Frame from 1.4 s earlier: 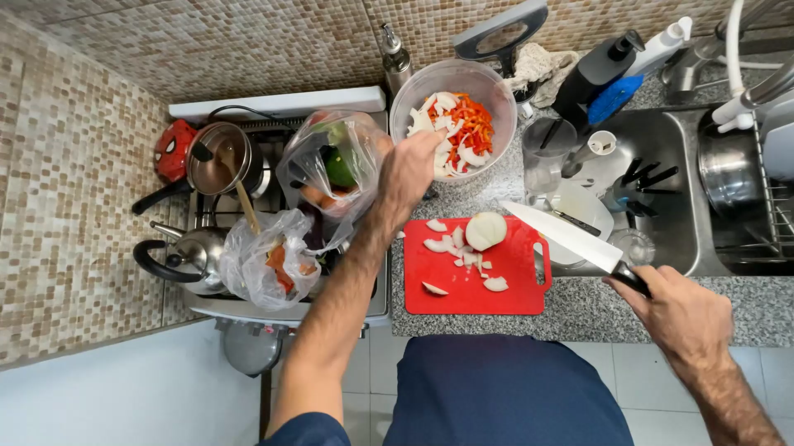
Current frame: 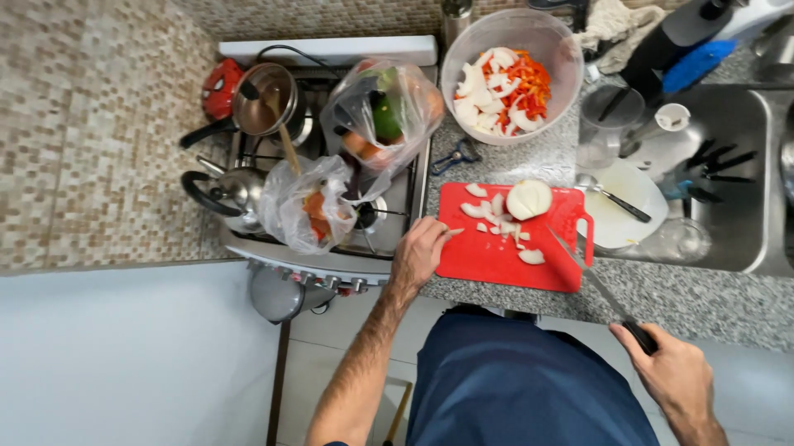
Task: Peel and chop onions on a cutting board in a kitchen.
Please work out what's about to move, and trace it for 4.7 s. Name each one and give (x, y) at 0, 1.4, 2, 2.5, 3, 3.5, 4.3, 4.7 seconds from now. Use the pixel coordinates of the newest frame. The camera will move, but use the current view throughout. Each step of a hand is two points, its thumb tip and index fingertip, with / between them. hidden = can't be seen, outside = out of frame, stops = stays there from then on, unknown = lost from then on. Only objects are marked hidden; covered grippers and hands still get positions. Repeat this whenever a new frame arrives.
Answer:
chef's knife with black handle: (604, 292) (560, 295) (557, 287) (535, 288) (530, 283) (564, 172) (582, 308) (558, 287)
bunch of onion slices: (499, 221) (505, 242) (506, 239) (501, 236) (499, 226) (515, 96) (487, 96) (487, 96)
left hand: (448, 237)/(446, 234) (498, 261)/(497, 220) (518, 258)/(502, 218) (510, 247)/(500, 221) (500, 237)/(496, 217) (529, 101)/(527, 72) (473, 256)/(476, 228) (496, 245)/(498, 219)
right hand: (617, 332)/(635, 339) (584, 322)/(581, 347) (579, 307)/(579, 336) (553, 301)/(556, 332) (551, 300)/(551, 330) (585, 179)/(584, 222) (606, 327)/(613, 356) (577, 299)/(580, 326)

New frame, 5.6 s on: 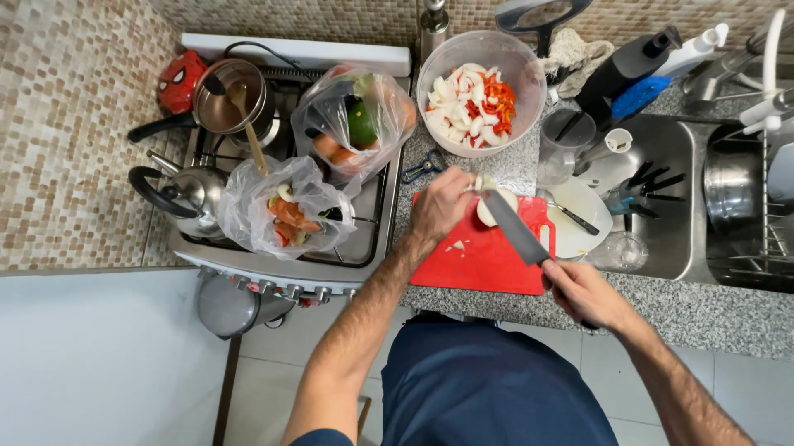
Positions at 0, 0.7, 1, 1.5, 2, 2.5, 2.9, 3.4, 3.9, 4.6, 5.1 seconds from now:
chef's knife with black handle: (531, 248) (563, 169) (562, 178) (625, 213) (697, 270) (697, 273) (690, 269) (627, 276) (591, 278) (610, 296) (598, 291)
bunch of small onion bits: (484, 185) (479, 87) hidden hidden hidden hidden hidden hidden hidden hidden hidden
few tiny onion scraps: (457, 247) (457, 247) (457, 247) (457, 247) (457, 247) (457, 247) (457, 247) (457, 247) (458, 239) (485, 87) hidden
left hand: (474, 188)/(470, 184) (476, 104)/(487, 83) (491, 123)/(518, 106) (567, 156)/(592, 144) (622, 212)/(685, 177) (619, 207)/(641, 195) (601, 214)/(596, 207) (437, 260)/(436, 237) (454, 238)/(453, 236) (482, 98)/(485, 82) (503, 202)/(493, 182)
right hand: (549, 263)/(551, 290) (577, 180)/(566, 210) (580, 191)/(564, 223) (643, 233)/(616, 258) (706, 303)/(676, 316) (700, 307)/(669, 320) (690, 307)/(666, 319) (631, 308)/(621, 323) (596, 311)/(595, 327) (607, 327)/(600, 337) (599, 323)/(595, 335)

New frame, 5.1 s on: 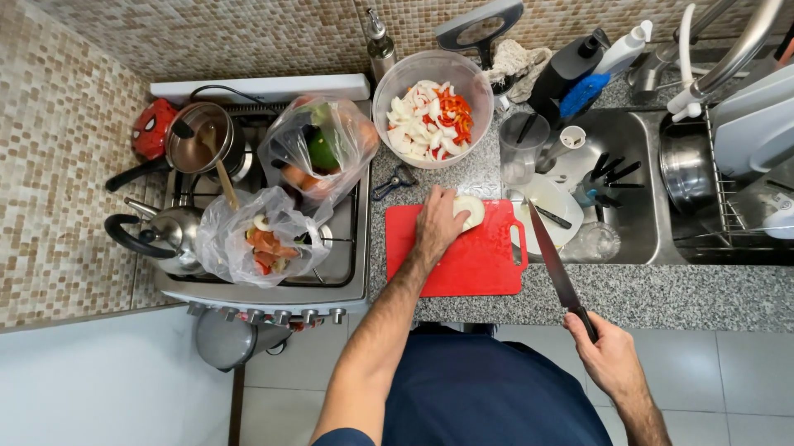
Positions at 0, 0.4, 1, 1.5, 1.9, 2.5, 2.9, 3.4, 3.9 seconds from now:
chef's knife with black handle: (564, 287) (520, 273) (466, 246) stops
onion half: (466, 212) (449, 236) (437, 249) (452, 248) (456, 245) (461, 246) (468, 253) (471, 265) (481, 274)
left hand: (466, 212)/(455, 194) (451, 239)/(445, 215) (442, 247)/(431, 220) (458, 247)/(447, 220) (461, 243)/(450, 216) (464, 245)/(456, 215) (468, 257)/(461, 228) (473, 264)/(472, 231) (482, 272)/(478, 237)
right hand: (569, 320)/(568, 331) (529, 301)/(541, 303) (459, 247)/(461, 231) (488, 226)/(482, 234) (490, 232)/(490, 233) (518, 230)/(502, 220) (509, 253)/(508, 247) (507, 248)/(502, 263) (518, 253)/(515, 270)

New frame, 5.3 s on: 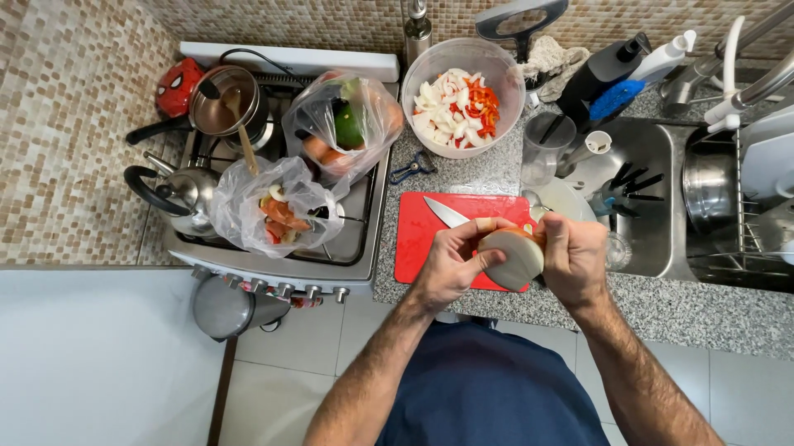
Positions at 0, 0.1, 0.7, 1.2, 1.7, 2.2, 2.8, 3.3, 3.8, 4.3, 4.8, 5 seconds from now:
onion half: (510, 258) (505, 252) (502, 235) (509, 232) (518, 222) (518, 198) (482, 190) (491, 202) (495, 205) stops
orange-brown onion skin: hidden hidden hidden hidden (556, 214) (547, 172) (530, 197) (520, 174) (517, 181) (511, 184) (545, 207) (547, 200)
left hand: (512, 255)/(512, 224) (505, 252)/(507, 221) (504, 231)/(503, 204) (513, 229)/(517, 201) (506, 206)/(530, 188) (545, 209)/(522, 166) (472, 178)/(504, 163) (490, 187)/(489, 170) (493, 185)/(498, 179) (497, 193)/(491, 189) (487, 200)/(500, 196) (488, 197)/(508, 187)
right hand: (554, 209)/(541, 256) (547, 202)/(534, 252) (532, 193)/(526, 218) (538, 168)/(533, 222) (603, 160)/(562, 213) (534, 209)/(536, 220) (571, 203)/(561, 202) (499, 244)/(527, 202) (511, 232)/(524, 227) (524, 233)/(527, 234) (570, 217)/(570, 226) (577, 219)/(578, 219)

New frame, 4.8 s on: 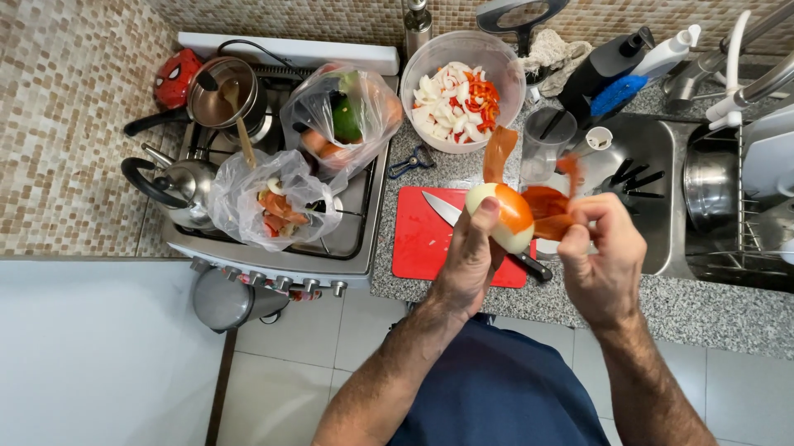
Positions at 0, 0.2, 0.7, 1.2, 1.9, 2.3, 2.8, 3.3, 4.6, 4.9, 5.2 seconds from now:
onion half: (500, 216) (496, 212) (489, 206) (487, 214) (490, 226) (486, 228) (480, 227) (481, 216) (468, 261) (459, 263) (418, 263)
orange-brown onion skin: (546, 208) (548, 202) (524, 190) (515, 202) (517, 223) (509, 240) (511, 230) (527, 205) (530, 223) (506, 219) (489, 219)
left hand: (486, 201)/(499, 195) (487, 198)/(508, 187) (490, 200)/(486, 185) (483, 202)/(485, 194) (492, 213)/(492, 209) (496, 214)/(489, 220) (470, 195)/(492, 219) (480, 204)/(480, 185) (472, 248)/(474, 238) (480, 269)/(462, 241) (403, 255)/(415, 234)
right hand: (572, 219)/(571, 228) (578, 222)/(580, 222) (505, 226)/(522, 203) (512, 218)/(511, 202) (518, 241)/(514, 220) (510, 230)/(505, 215) (525, 235)/(527, 223) (504, 214)/(507, 199) (532, 223)/(521, 220) (474, 225)/(475, 226) (478, 211)/(460, 232)

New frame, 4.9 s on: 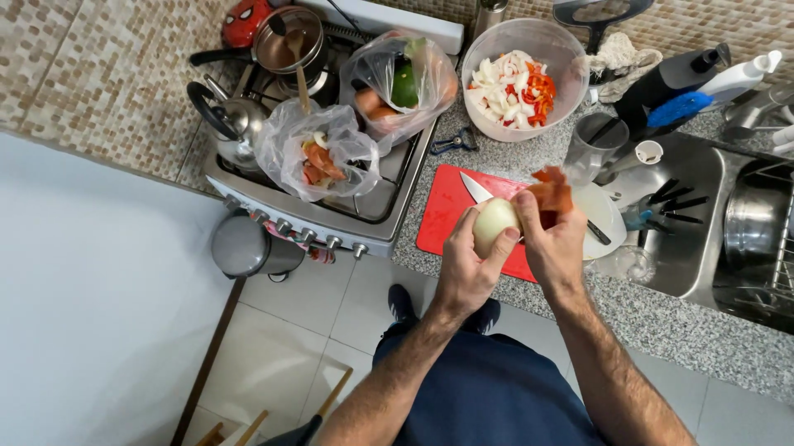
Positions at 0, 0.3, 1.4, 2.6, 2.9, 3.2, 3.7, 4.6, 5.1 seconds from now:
chef's knife with black handle: (506, 225) (506, 225) (506, 225) (650, 232) (655, 231) (594, 265) (555, 184) (689, 264) (608, 204)
onion half: (496, 227) (457, 220) (321, 260) (434, 244) stops
orange-brown onion skin: (550, 197) (532, 196) (327, 151) stops
left hand: (517, 233)/(503, 209) (446, 208)/(459, 194) (312, 241)/(322, 238) (446, 248)/(445, 235) (448, 244)/(446, 231) (448, 246)/(445, 233) (447, 251)/(443, 237) stops
right hand: (520, 192)/(518, 196) (525, 182)/(502, 201) (324, 159)/(323, 123) (651, 258)/(631, 277) (632, 257)/(632, 276) (581, 285)/(574, 284) (540, 208)/(533, 213) (656, 286)/(651, 289) (588, 234)/(586, 232)

